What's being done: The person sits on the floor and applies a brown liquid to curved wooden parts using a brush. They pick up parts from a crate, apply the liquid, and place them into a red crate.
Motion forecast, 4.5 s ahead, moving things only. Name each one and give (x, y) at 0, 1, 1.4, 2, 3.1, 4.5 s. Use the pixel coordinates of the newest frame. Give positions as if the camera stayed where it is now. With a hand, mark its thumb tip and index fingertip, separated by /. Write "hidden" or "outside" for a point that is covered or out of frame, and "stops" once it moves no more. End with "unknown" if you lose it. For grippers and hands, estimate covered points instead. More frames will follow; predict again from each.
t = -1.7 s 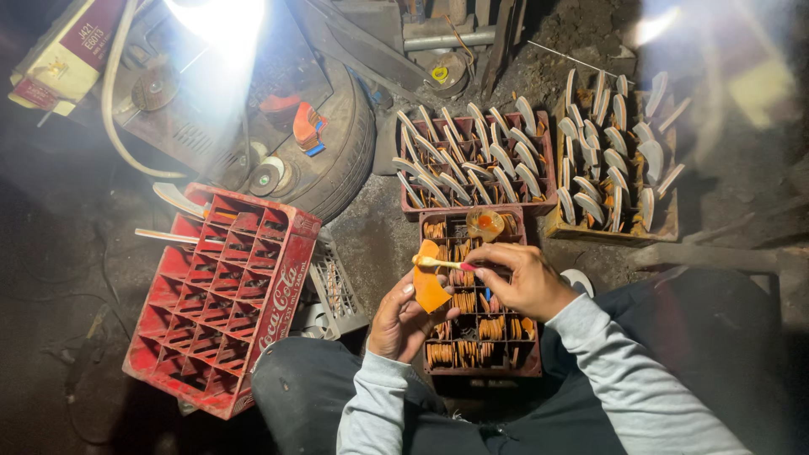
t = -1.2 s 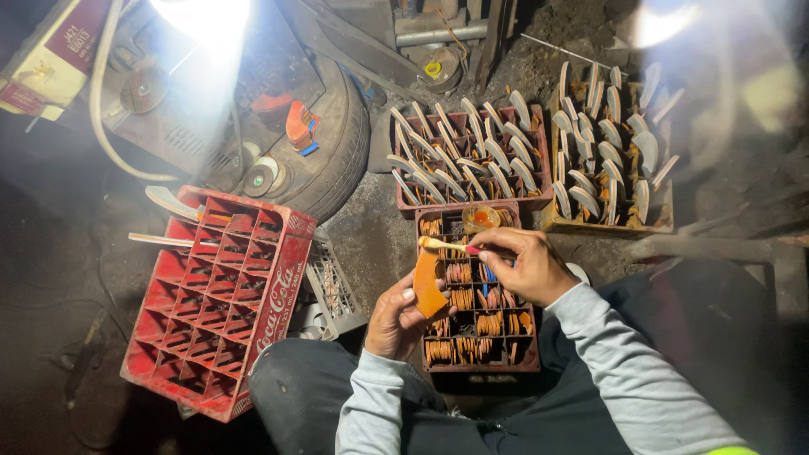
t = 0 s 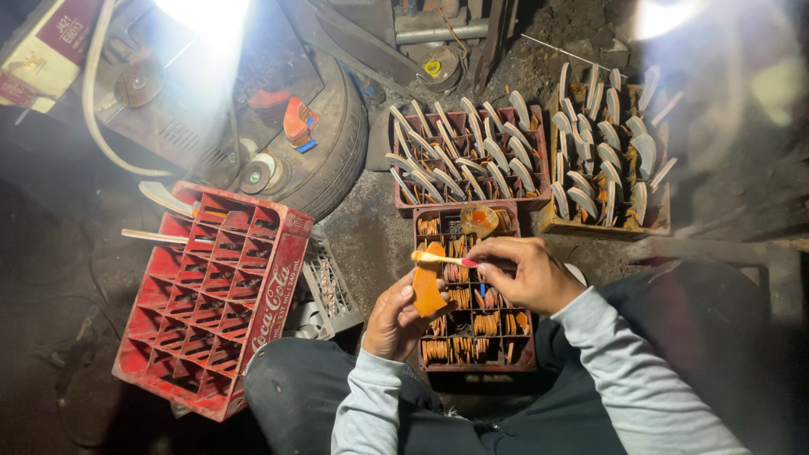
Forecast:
toothbrush with red and cream handle: (458, 260) (493, 241) (499, 225) (485, 224) (481, 235) (510, 224)
bright orange curved piece: (427, 281) (405, 273) (404, 287) (129, 262) hidden hidden
left hand: (406, 288)/(428, 263) (381, 284)/(404, 261) (380, 300)/(400, 274) (146, 266)/(136, 266) (159, 244)/(140, 236) (447, 316)/(435, 299)
right hand: (482, 265)/(472, 252) (515, 245)/(508, 233) (513, 231)/(507, 220) (502, 240)/(502, 224) (492, 250)/(492, 231) (521, 240)/(517, 226)

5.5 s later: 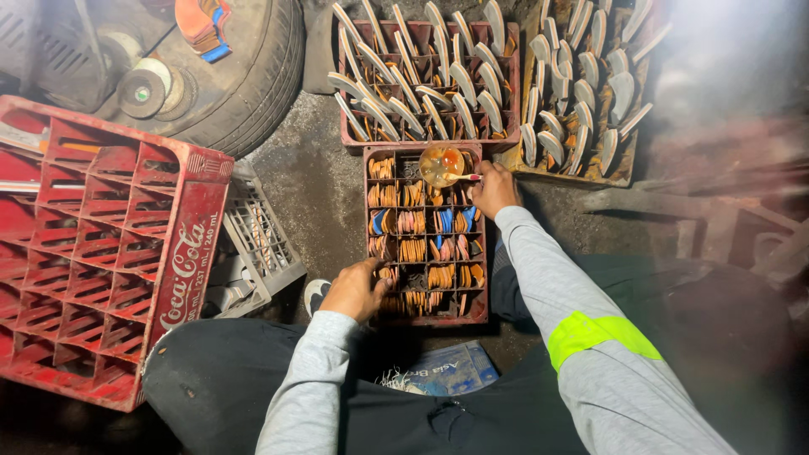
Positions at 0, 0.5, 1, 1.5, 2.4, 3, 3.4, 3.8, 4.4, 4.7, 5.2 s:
left hand: (387, 280)/(374, 259) (300, 288)/(281, 262) (232, 376)/(139, 384) (408, 283)/(404, 272) (426, 262)/(420, 249) (430, 254)/(423, 253) (450, 229)/(444, 225) (423, 258)/(420, 250) (407, 254)/(419, 241) (430, 258)/(417, 260) (434, 258)/(425, 261)
right hand: (479, 185)/(480, 171) (547, 134)/(541, 136) unknown

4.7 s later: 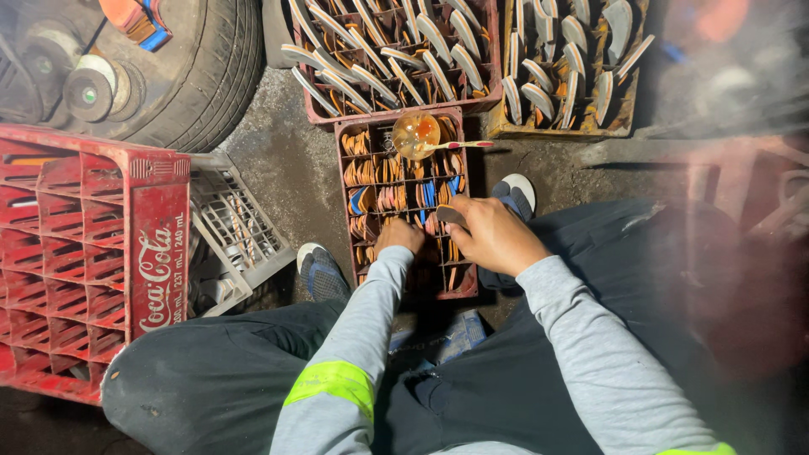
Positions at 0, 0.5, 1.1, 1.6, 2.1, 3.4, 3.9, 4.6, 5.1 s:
dark-faced curved piece with orange edge: (451, 216) (451, 213) (450, 213) (449, 212) (450, 217) (449, 215) (449, 216) (435, 213) (387, 244)
tan-orange curved piece: hidden hidden hidden hidden hidden hidden hidden (407, 236) (379, 242)
left hand: (414, 228)/(403, 231) (416, 229)/(409, 232) (430, 220)/(421, 221) (414, 233)/(400, 228) (428, 208)/(429, 216) (396, 231)/(405, 220) (408, 222)/(404, 222) (380, 224)/(384, 212) (369, 244)/(374, 225)
right hand: (451, 226)/(450, 209) (450, 225)/(453, 208) (446, 224)/(450, 207) (446, 224)/(448, 203) (446, 226)/(450, 209) (451, 226)/(452, 207) (450, 225)/(450, 207) (435, 226)/(433, 200) (396, 270)/(385, 231)

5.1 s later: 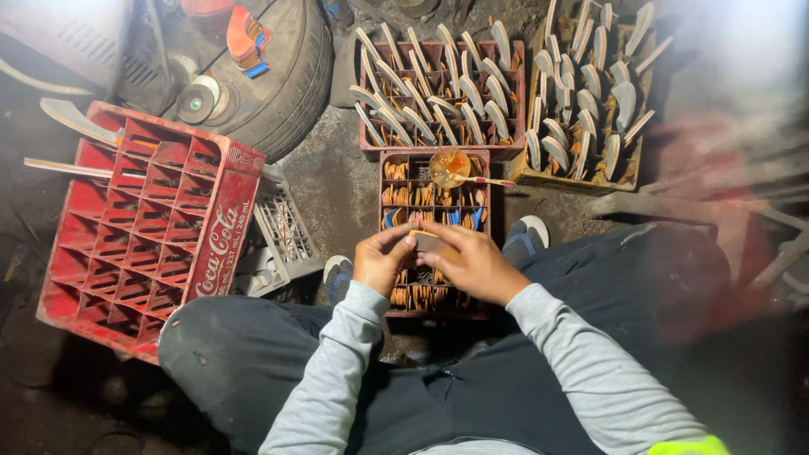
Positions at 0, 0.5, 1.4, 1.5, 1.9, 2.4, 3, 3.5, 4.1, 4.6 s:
dark-faced curved piece with orange edge: (427, 236) (417, 249) (406, 256) (410, 259) (420, 242) (422, 247) (433, 251) (425, 246) (428, 251) (453, 249)
tan-orange curved piece: (421, 234) (412, 252) (401, 259) (405, 262) (425, 251) (425, 252) (437, 256) (428, 252) (434, 264) (461, 257)
left hand: (411, 236)/(416, 223) (393, 234)/(400, 217) (379, 232)/(390, 220) (382, 233)/(392, 220) (367, 217)/(384, 206) (391, 224)/(405, 216) (404, 236)/(409, 222) (370, 224)/(377, 207) (403, 237)/(410, 226) (358, 220)/(358, 208)
right hand: (435, 255)/(429, 223) (427, 278)/(425, 259) (416, 299)/(424, 272) (415, 292)/(424, 271) (444, 252)/(444, 252) (442, 242)/(438, 250) (446, 238)/(439, 245) (436, 256)/(437, 249) (437, 251)/(429, 246) (463, 250)/(465, 246)

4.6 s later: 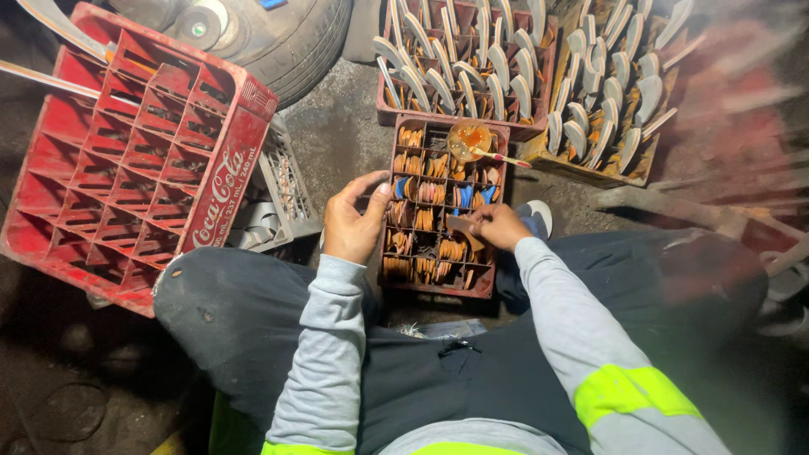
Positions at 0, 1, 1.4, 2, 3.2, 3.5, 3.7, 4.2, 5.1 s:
dark-faced curved piece with orange edge: (463, 227) (466, 246) (468, 248) (464, 247) hidden hidden hidden (414, 233) (393, 219)
tan-orange curved piece: (470, 236) (474, 251) (475, 257) (470, 258) hidden hidden hidden (411, 221) (389, 221)
brown-orange curved piece: hidden hidden hidden hidden hidden hidden hidden (407, 217) (386, 222)
left hand: (385, 186)/(384, 173) (419, 211)/(414, 200) (376, 192)/(372, 186) (386, 207)/(381, 200) (425, 261)/(426, 254) (428, 260)/(425, 248) (417, 248)/(414, 239) (388, 219)/(387, 206) (375, 193)/(379, 178)
right hand: (473, 230)/(475, 226) (470, 251)/(485, 244) (474, 244)/(487, 240) (474, 255)/(483, 250) (462, 226)/(462, 228) (463, 232)/(462, 233) (455, 225)/(455, 228) (423, 229)/(419, 225) (392, 242)/(403, 217)

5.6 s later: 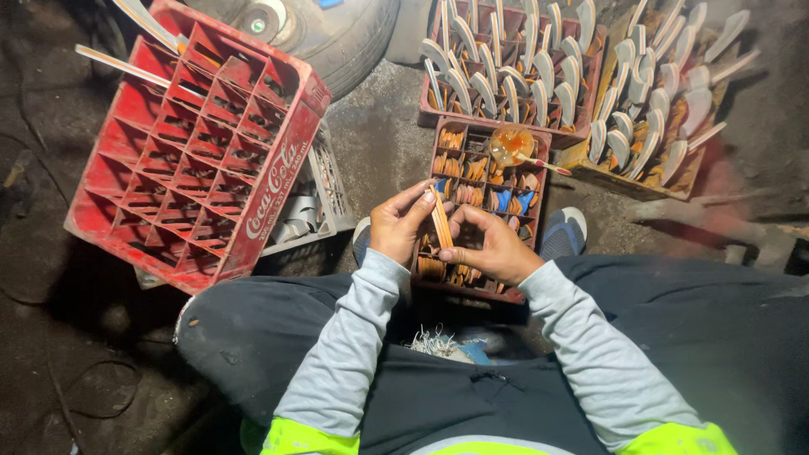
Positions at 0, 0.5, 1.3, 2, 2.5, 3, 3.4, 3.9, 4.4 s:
dark-faced curved piece with orange edge: (444, 221) (442, 220) (441, 215) (436, 222) (471, 201) (594, 177) (625, 160) (597, 166) (494, 221)
tan-orange curved piece: (440, 224) (438, 223) (438, 217) (431, 225) (468, 202) (591, 178) (622, 160) (594, 167) hidden
brown-orange curved piece: (436, 226) (435, 229) (434, 228) (429, 232) (440, 230) (502, 258) (513, 258) (512, 261) (501, 264)
left hand: (429, 198)/(433, 182) (425, 198)/(432, 184) (424, 198)/(430, 180) (417, 197)/(425, 187) (428, 197)/(433, 187) (483, 236)/(486, 231) (488, 240)/(487, 235) (485, 242)/(479, 232) (416, 253)/(413, 240)
right hand: (446, 253)/(455, 237) (447, 240)/(454, 233) (450, 244)/(458, 222) (446, 257)/(441, 220) (480, 238)/(481, 206) (591, 219)/(606, 183) (614, 207)/(633, 169) (589, 209)/(607, 174) (511, 236)/(504, 222)

